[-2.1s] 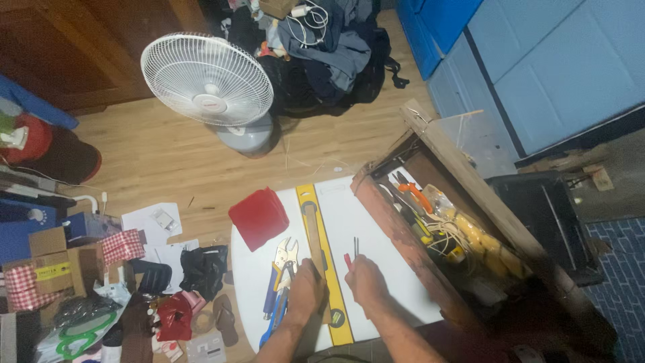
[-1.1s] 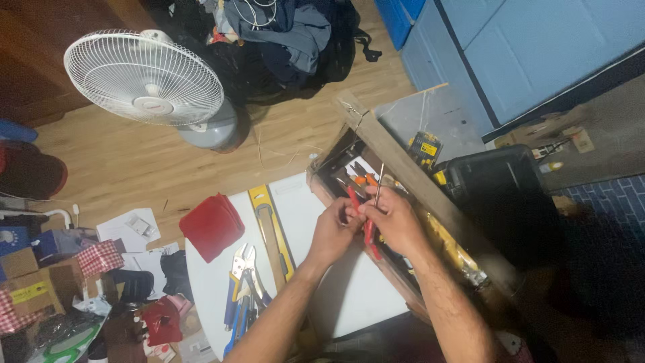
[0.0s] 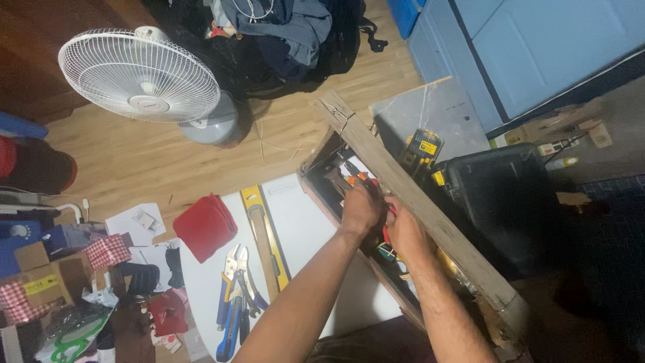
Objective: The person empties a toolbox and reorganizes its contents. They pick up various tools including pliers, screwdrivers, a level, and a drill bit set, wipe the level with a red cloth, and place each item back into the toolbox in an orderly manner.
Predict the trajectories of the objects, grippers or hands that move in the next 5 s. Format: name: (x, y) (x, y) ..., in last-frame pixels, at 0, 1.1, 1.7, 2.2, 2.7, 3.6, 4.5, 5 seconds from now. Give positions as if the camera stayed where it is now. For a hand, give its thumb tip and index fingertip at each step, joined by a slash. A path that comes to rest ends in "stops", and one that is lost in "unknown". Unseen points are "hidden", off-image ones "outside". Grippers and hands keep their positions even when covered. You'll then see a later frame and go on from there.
thin red tool and metal screwdriver bunch: (382, 209) (398, 219) stops
flat wooden stick: (266, 258) (266, 258) (266, 258) (262, 275) (253, 257) (361, 192) (366, 187) (352, 215)
left hand: (378, 189)/(367, 182) (322, 235)/(325, 227) (220, 322)/(208, 314) (210, 325)/(198, 316) (230, 296)/(229, 285) (358, 229)/(358, 200) (323, 251)/(324, 232) (248, 276)/(251, 262)
right hand: (386, 213)/(386, 197) (317, 242)/(317, 230) (249, 312)/(267, 299) (258, 306)/(274, 293) (265, 297)/(267, 297) (385, 233)/(385, 212) (386, 214)/(378, 194) (338, 238)/(339, 225)

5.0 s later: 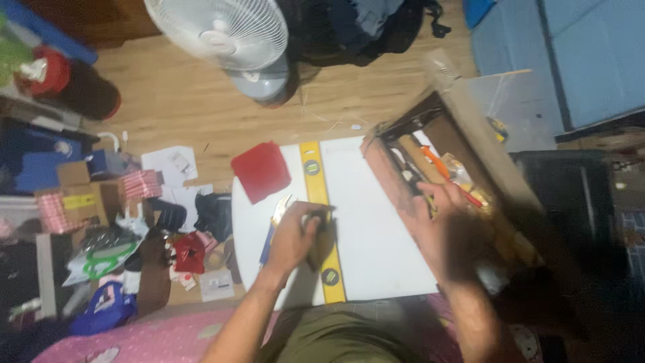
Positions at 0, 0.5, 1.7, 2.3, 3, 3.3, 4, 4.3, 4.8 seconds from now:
yellow spirit level: (322, 222) (322, 224) (343, 215) stops
blue utility knife and black screwdriver bunch: (273, 269) (273, 269) (273, 269) (273, 269) (278, 260) (276, 268) (280, 263) (278, 272) (295, 268)
left hand: (315, 221)/(319, 209) (275, 257)/(260, 249) (265, 263)/(254, 255) (288, 278)/(274, 264) (277, 276)/(267, 264) (268, 285)/(262, 277) (280, 282)/(271, 276) (284, 283)/(275, 278) (298, 272)/(293, 262)
right hand: (418, 201)/(421, 189) (321, 254)/(331, 242) (304, 253)/(309, 243) (285, 246)/(301, 238) (289, 248)/(300, 237) (285, 267)/(296, 271) (278, 275)/(294, 279) (279, 279)/(289, 278) (298, 266)/(304, 261)

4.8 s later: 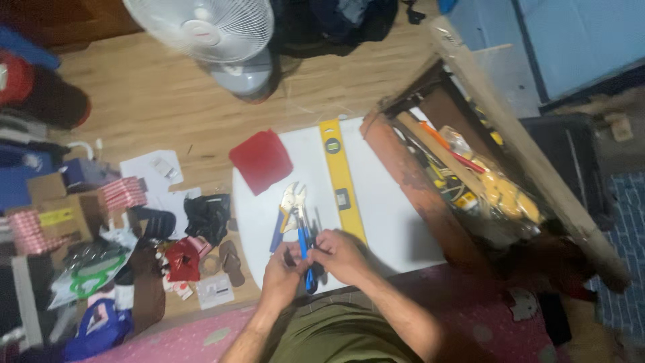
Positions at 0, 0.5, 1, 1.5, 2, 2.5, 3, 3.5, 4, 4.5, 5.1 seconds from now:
blue utility knife and black screwdriver bunch: (307, 254) (416, 164) (446, 139) (437, 145) (441, 153) (439, 154) (441, 160) (442, 167) stops
blue-handled locking pliers with small wrench: (292, 212) (292, 212) (292, 212) (292, 212) (292, 212) (292, 212) (292, 212) (292, 212) (297, 215) (300, 215) (308, 203)
left hand: (311, 258)/(304, 249) (423, 174)/(410, 161) (441, 146)/(438, 131) (439, 158)/(433, 139) (440, 177)/(435, 161) (444, 186)/(443, 169) (365, 176)/(369, 166) (289, 213)/(284, 208) (290, 224)/(276, 214) (295, 225)/(283, 221) (306, 216)/(304, 209)
right hand: (310, 253)/(314, 246) (420, 176)/(421, 161) (453, 154)/(455, 137) (444, 157)/(448, 142) (456, 163)/(456, 148) (455, 167)/(463, 158) (452, 166)/(462, 153) (402, 174)/(409, 167) (306, 227)/(314, 221) (300, 235)/(312, 227) (312, 229)/(323, 222)

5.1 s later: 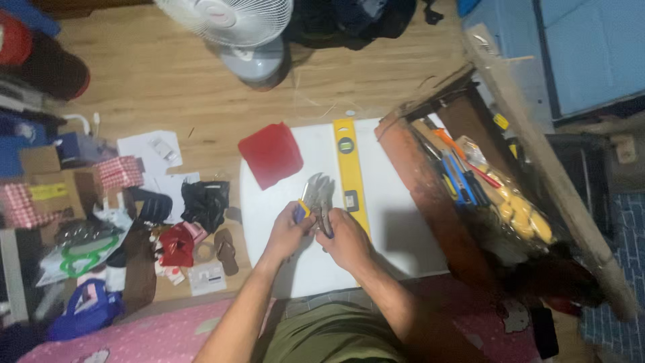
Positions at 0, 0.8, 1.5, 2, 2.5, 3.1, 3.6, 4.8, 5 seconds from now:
blue-handled locking pliers with small wrench: (315, 203) (390, 168) (468, 161) (463, 157) (459, 160) (462, 161) (449, 161) (448, 152) (448, 152)
left hand: (314, 218)/(311, 210) (389, 166)/(394, 168) (469, 174)/(445, 140) (470, 166)/(450, 143) (470, 168)/(457, 149) (465, 174)/(451, 151) (440, 173)/(431, 166) (437, 158)/(431, 140) (400, 158)/(393, 144)
right hand: (319, 232)/(332, 226) (421, 187)/(422, 178) (495, 165)/(496, 164) (486, 162)/(487, 158) (504, 182)/(498, 179) (506, 193)/(498, 187) (508, 188)/(506, 181) (487, 194)/(489, 185) (486, 193)/(488, 184)

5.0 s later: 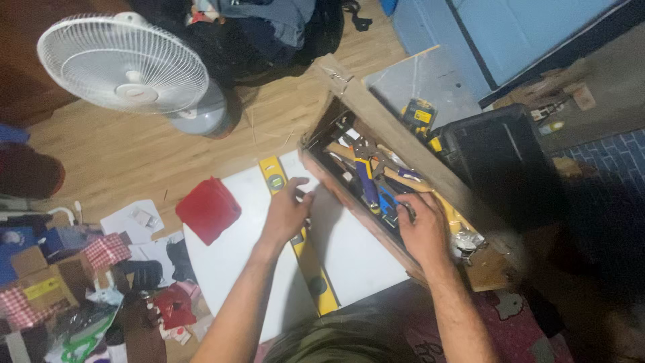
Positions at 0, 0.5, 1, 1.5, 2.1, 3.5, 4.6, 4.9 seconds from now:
yellow spirit level: (298, 235) (298, 235) (292, 239) (281, 225) (214, 253) (183, 279) (222, 258) (238, 253)
red cloth: (208, 210) (208, 210) (208, 210) (208, 210) (208, 210) (191, 220) (225, 202) (239, 196)
left hand: (311, 193)/(306, 180) (282, 243)/(280, 243) (300, 254)/(296, 253) (274, 244)/(285, 244) (209, 261)/(235, 253) (194, 285)/(199, 270) (234, 278)/(235, 259) (247, 273)/(244, 255)
right hand: (400, 207)/(399, 198) (395, 209)/(401, 197) (307, 264)/(316, 249) (302, 250)/(300, 239) (247, 269)/(239, 269) (192, 240)/(190, 221) (220, 222)/(222, 205) (232, 218)/(234, 199)

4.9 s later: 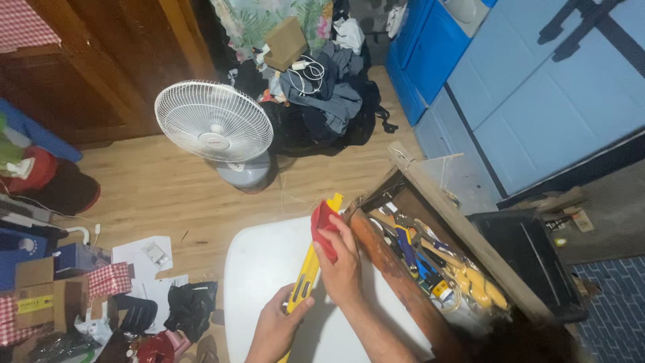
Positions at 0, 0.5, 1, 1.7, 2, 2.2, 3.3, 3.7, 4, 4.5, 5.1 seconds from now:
yellow spirit level: (306, 280) (321, 271) (319, 277) (304, 257) (315, 250) (309, 251) (306, 264) (313, 272) (328, 289) (338, 287) (317, 296)
red cloth: (324, 230) (337, 215) (333, 219) (329, 245) (334, 251) (329, 258) (323, 298) (335, 290) (365, 308) (360, 311) (369, 299)
left hand: (311, 301)/(303, 287) (328, 291)/(319, 278) (326, 301)/(317, 284) (309, 303)/(303, 292) (310, 290)/(308, 280) (311, 285)/(310, 274) (303, 279)/(318, 271) (306, 286)/(324, 273) (315, 295)/(337, 278) (352, 308)/(340, 287) (309, 311)/(334, 305)
right hand: (315, 246)/(320, 231) (333, 235)/(334, 214) (333, 237)/(334, 214) (331, 257)/(332, 240) (332, 267)/(335, 254) (334, 280)/(335, 263) (332, 319)/(330, 314) (337, 306)/(338, 292) (355, 330)/(348, 296) (357, 334)/(361, 303) (368, 321)/(368, 295)

